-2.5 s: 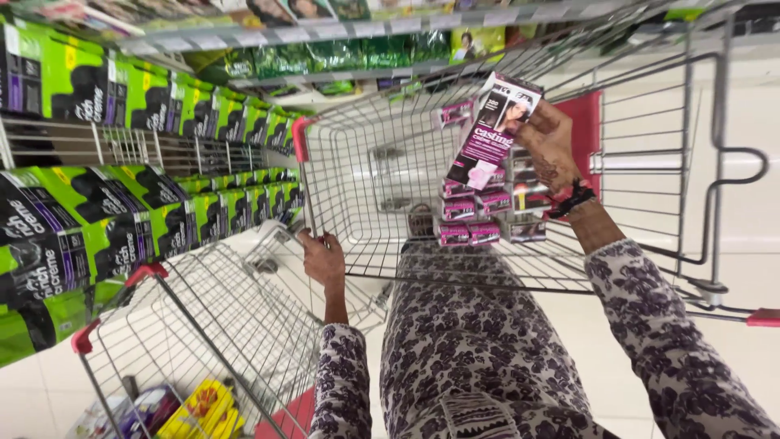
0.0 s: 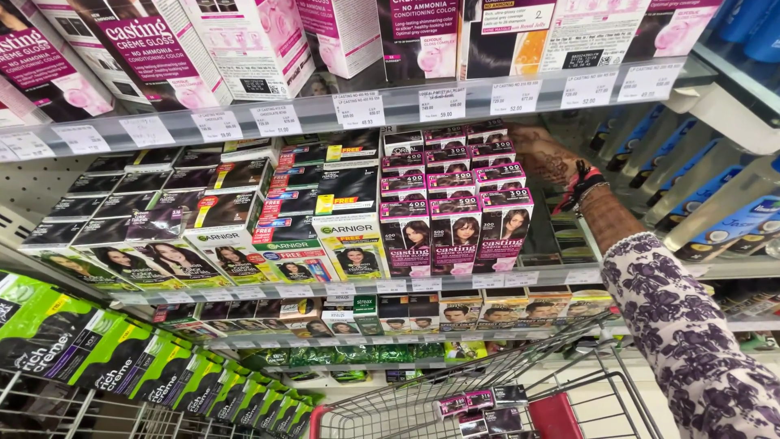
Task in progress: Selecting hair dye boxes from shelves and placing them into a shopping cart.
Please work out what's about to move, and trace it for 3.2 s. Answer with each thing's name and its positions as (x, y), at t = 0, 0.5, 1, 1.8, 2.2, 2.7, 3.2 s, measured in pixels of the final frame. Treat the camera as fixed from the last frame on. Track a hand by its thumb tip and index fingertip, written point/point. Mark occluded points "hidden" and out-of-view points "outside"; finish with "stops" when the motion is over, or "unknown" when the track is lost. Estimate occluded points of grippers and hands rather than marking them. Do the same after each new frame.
pink Casting hair dye box: (452, 405) (452, 405) (452, 405) (456, 405) (452, 407) (442, 423) outside
right hand: (515, 144)/(508, 131) (518, 132)/(514, 133) (543, 308)/(546, 304) (476, 431)/(469, 402) (468, 414)/(467, 398) (448, 435)/(454, 409) (475, 416)/(468, 427)

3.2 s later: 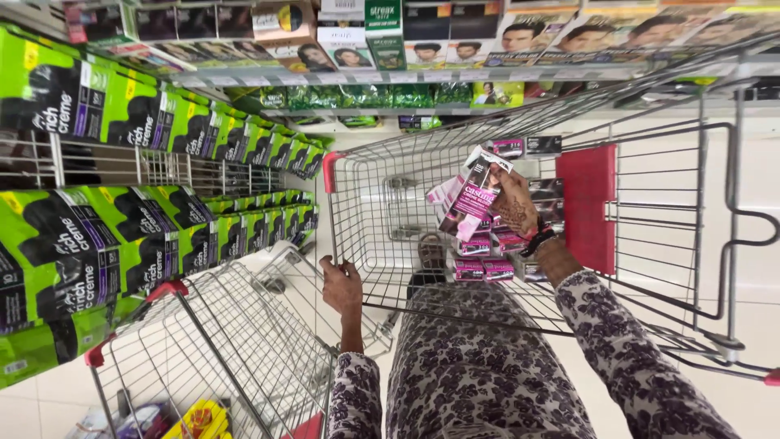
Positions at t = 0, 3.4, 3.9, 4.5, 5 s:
right hand: (499, 166)/(486, 175) outside unknown

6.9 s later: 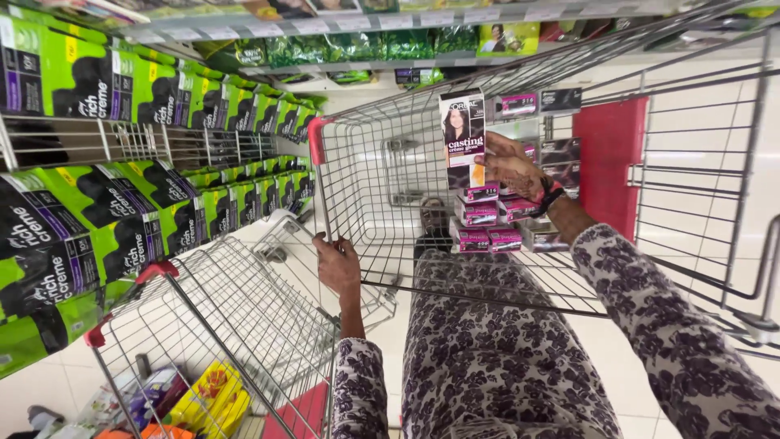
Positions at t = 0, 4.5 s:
left hand: (342, 241)/(320, 235) (344, 219)/(324, 215)

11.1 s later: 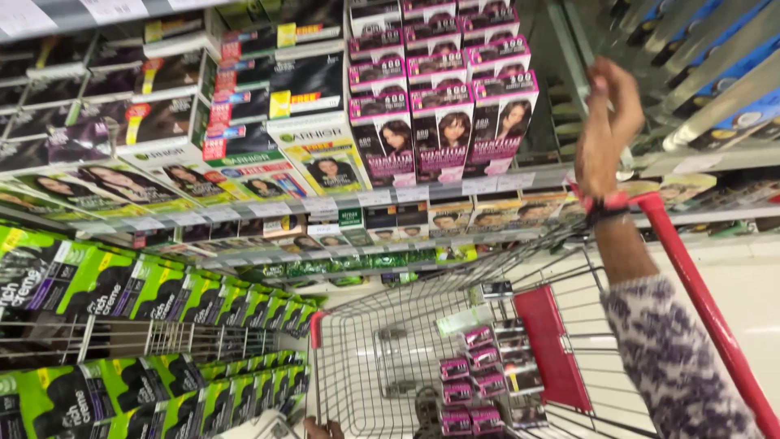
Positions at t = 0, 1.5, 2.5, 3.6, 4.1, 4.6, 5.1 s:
pink Casting hair dye box: (478, 335) (478, 348) (484, 327) (630, 119) (579, 123) (559, 161) (559, 161)
left hand: (330, 418)/(311, 414) outside (332, 436)/(313, 431) unknown
right hand: (599, 81)/(597, 67) (493, 345)/(481, 334) (500, 321)/(501, 301) (632, 88)/(654, 41) (578, 105)/(602, 49) (574, 149)/(614, 99) (498, 305)/(495, 295)

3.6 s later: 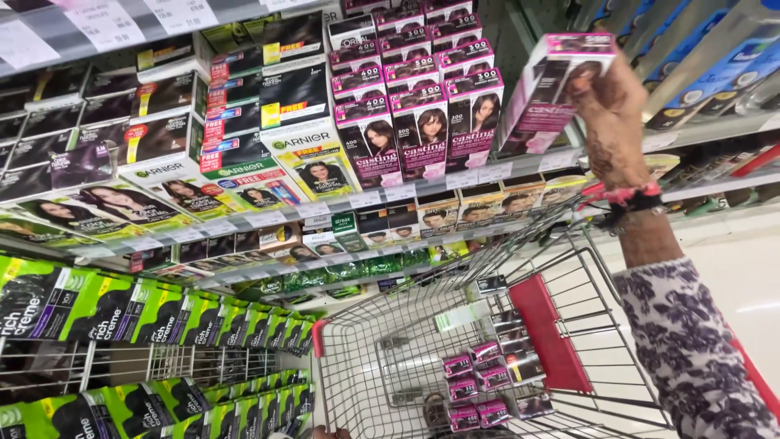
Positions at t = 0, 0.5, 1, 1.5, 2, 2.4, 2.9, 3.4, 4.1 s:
pink Casting hair dye box: (555, 95) (522, 107) (511, 136) stops
pink Casting hair dye box: (486, 351) (486, 351) (486, 351) (486, 351) (486, 351) (473, 354) (474, 348) (494, 316) (544, 254)
right hand: (570, 79)/(583, 39) (531, 100)/(546, 51) (532, 137)/(561, 92) (490, 298)/(486, 289) (489, 354)/(482, 327) (499, 362)/(482, 353) (490, 365)/(480, 341) (512, 321)/(515, 305) (565, 223)/(567, 195)

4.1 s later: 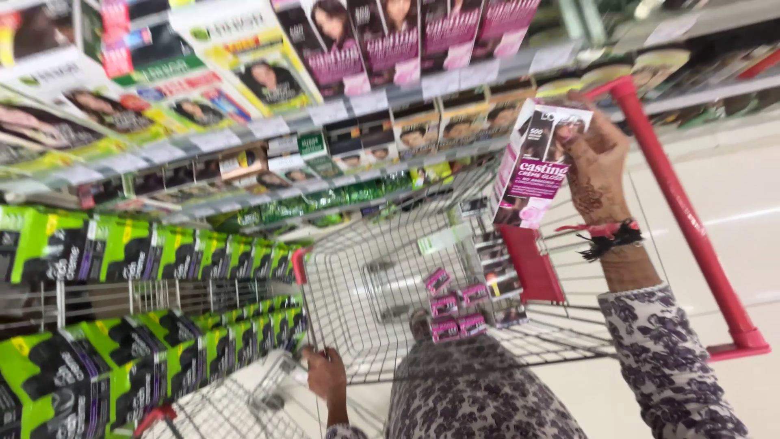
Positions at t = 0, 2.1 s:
pink Casting hair dye box: (539, 165) outside
right hand: (563, 128)/(568, 94) outside

